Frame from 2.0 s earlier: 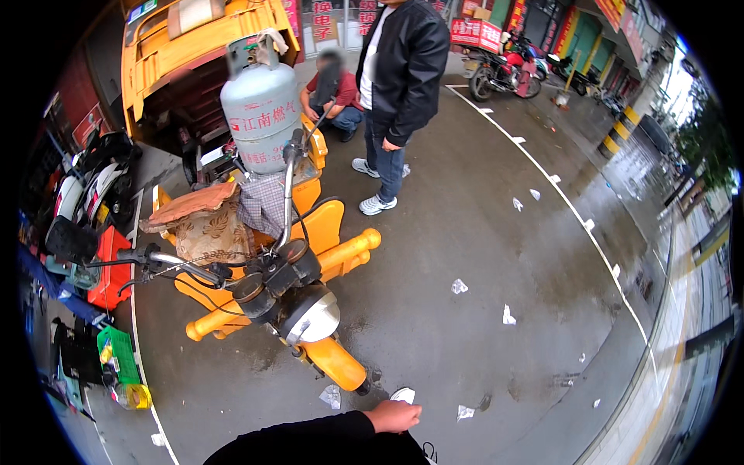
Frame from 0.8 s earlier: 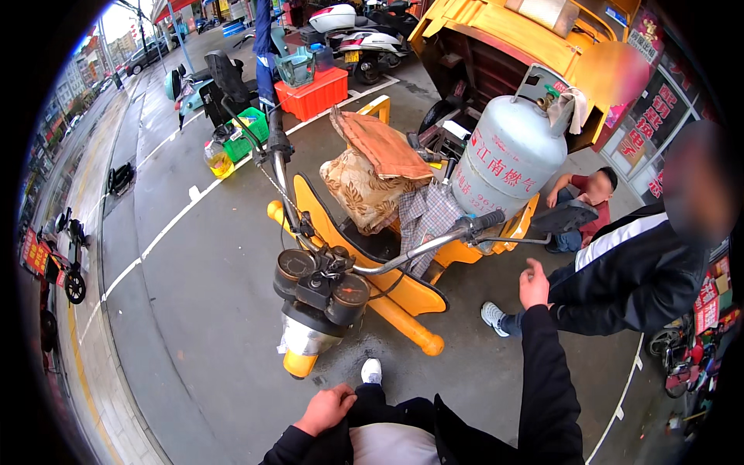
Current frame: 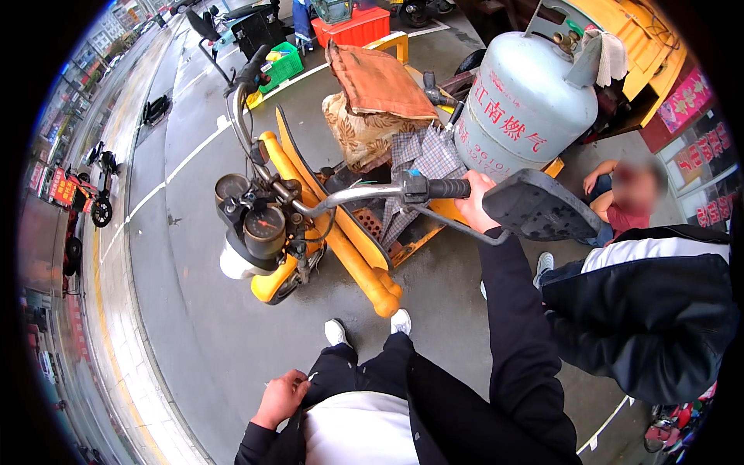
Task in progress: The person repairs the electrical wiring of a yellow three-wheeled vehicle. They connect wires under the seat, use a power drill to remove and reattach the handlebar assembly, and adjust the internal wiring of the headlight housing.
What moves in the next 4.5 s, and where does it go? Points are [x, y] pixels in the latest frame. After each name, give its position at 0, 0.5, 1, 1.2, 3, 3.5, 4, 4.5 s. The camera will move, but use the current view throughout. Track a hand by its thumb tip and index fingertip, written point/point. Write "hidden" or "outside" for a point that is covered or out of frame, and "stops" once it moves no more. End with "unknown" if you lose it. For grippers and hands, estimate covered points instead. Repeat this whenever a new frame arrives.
chrome handlebar assembly with gauges and headlight: [274, 188] [328, 199] [247, 207] [247, 198] hidden [257, 144] [277, 177] [291, 178]
left hand: [308, 384]/[303, 382] [296, 405]/[292, 403] [282, 396]/[279, 394] [278, 395]/[275, 393] unknown
right hand: [462, 197]/[467, 185] [396, 286]/[429, 281] [366, 295]/[400, 291] [405, 297]/[411, 283] [285, 357]/[288, 358] [275, 369]/[278, 367] [310, 267]/[311, 256] [295, 223]/[297, 218]

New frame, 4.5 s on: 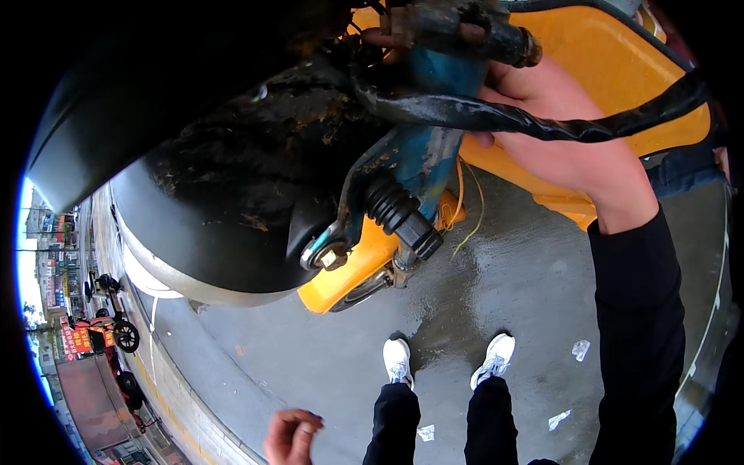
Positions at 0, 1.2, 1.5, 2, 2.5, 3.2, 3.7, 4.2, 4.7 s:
left hand: [302, 432]/[304, 426] outside outside outside outside outside/[437, 464] outside outside outside
right hand: [452, 100]/[441, 90] [418, 89]/[395, 60] [403, 96]/[360, 67] [436, 96]/[419, 103] [410, 81]/[379, 49] [449, 78]/[434, 65] [426, 94]/[399, 75] [442, 106]/[389, 68] [441, 114]/[420, 96]

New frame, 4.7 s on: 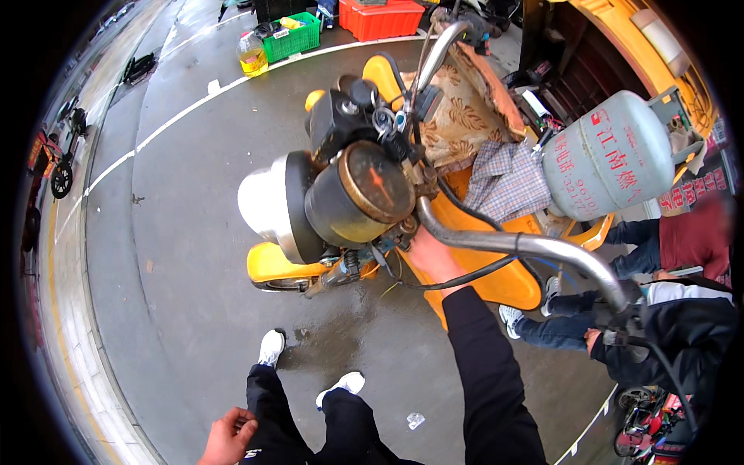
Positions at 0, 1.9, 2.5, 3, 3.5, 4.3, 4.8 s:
ignition key bunch: [381, 119] [381, 119] [375, 113] [371, 110] [371, 112] [373, 106] [385, 100]
left hand: [249, 427]/[250, 425] [284, 199]/[285, 190] [350, 131]/[351, 105] [352, 135]/[349, 107] [355, 132]/[350, 108] [358, 126]/[348, 107] [350, 115]/[362, 103]
right hand: [397, 232]/[394, 217] [565, 364]/[552, 333] [444, 393]/[445, 395] stops

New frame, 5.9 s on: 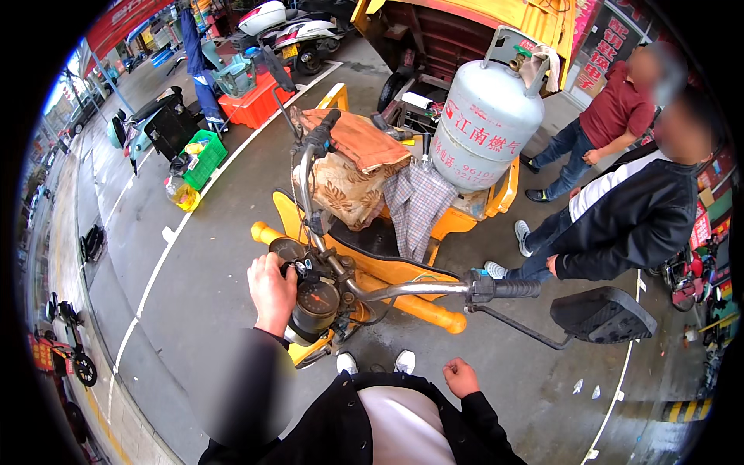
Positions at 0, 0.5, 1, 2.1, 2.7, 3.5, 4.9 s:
left hand: [290, 269]/[284, 268] [287, 272]/[294, 267] [287, 273]/[293, 268] [283, 274]/[278, 269] [281, 274]/[280, 265] [312, 230]/[319, 220] [285, 277]/[290, 258]

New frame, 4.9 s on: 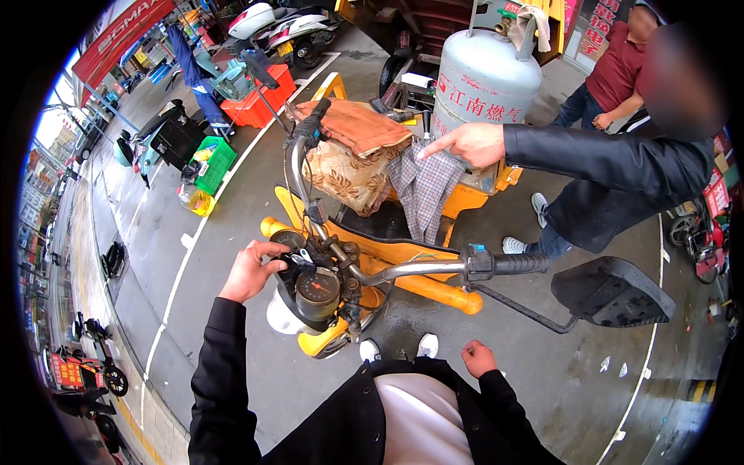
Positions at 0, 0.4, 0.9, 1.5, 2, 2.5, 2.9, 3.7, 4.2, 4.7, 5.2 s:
black-sleeved bundle of colored wires: [403, 263] [403, 263] [403, 263] [403, 263] [412, 272] [415, 242] [413, 245] [411, 248] [411, 246] stops
left hand: [284, 268]/[287, 249] [284, 266]/[289, 252] [283, 270]/[281, 251] [377, 324]/[377, 317] [368, 298]/[366, 289] [385, 305]/[390, 273] [386, 302]/[393, 273] [384, 303]/[388, 275] [386, 305]/[389, 275] [398, 301]/[403, 278] [402, 300]/[404, 281]
right hand: [463, 352]/[466, 351] [460, 354]/[464, 353] [451, 346]/[456, 344] [445, 365]/[449, 365] [429, 317]/[429, 312] [415, 287]/[412, 272] [415, 283]/[408, 277] [408, 296]/[410, 285] [406, 297]/[408, 285] [410, 297]/[411, 283] [412, 299]/[414, 284]

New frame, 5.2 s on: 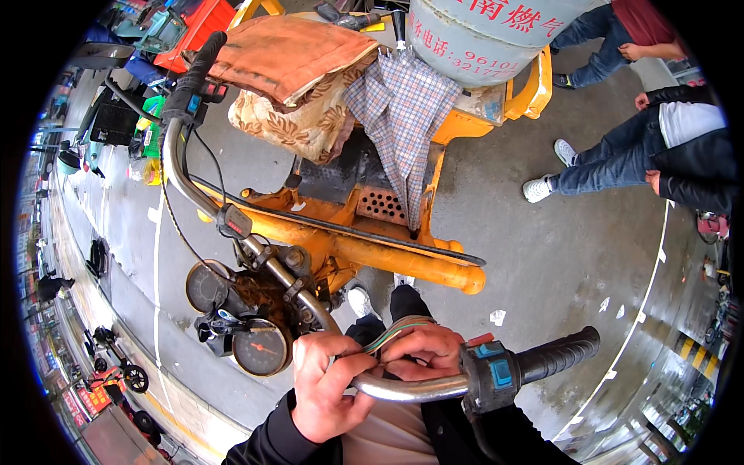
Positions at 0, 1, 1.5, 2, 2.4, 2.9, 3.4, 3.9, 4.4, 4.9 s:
ignition key bunch: [223, 322] [214, 329] stops
black-sleeved bundle of colored wires: [381, 339] [372, 344] [376, 342] [382, 341] [386, 339] [381, 338] [386, 339] [391, 334] [386, 336] [338, 362]
left hand: [371, 376]/[371, 362] [206, 343]/[200, 326] [198, 337]/[204, 333] [357, 384]/[362, 366] [366, 373]/[364, 363] [369, 375]/[366, 360] [381, 376]/[374, 358] [381, 374]/[374, 356] [380, 374]/[369, 357] [294, 399]/[285, 382]
right hand: [386, 369]/[387, 358] [400, 356]/[402, 351] [390, 363]/[389, 352] [387, 369]/[381, 358] [385, 376]/[381, 363] [388, 373]/[382, 362] [404, 365]/[400, 356] [400, 361]/[397, 351] [414, 380]/[407, 357] [455, 313]/[463, 324]

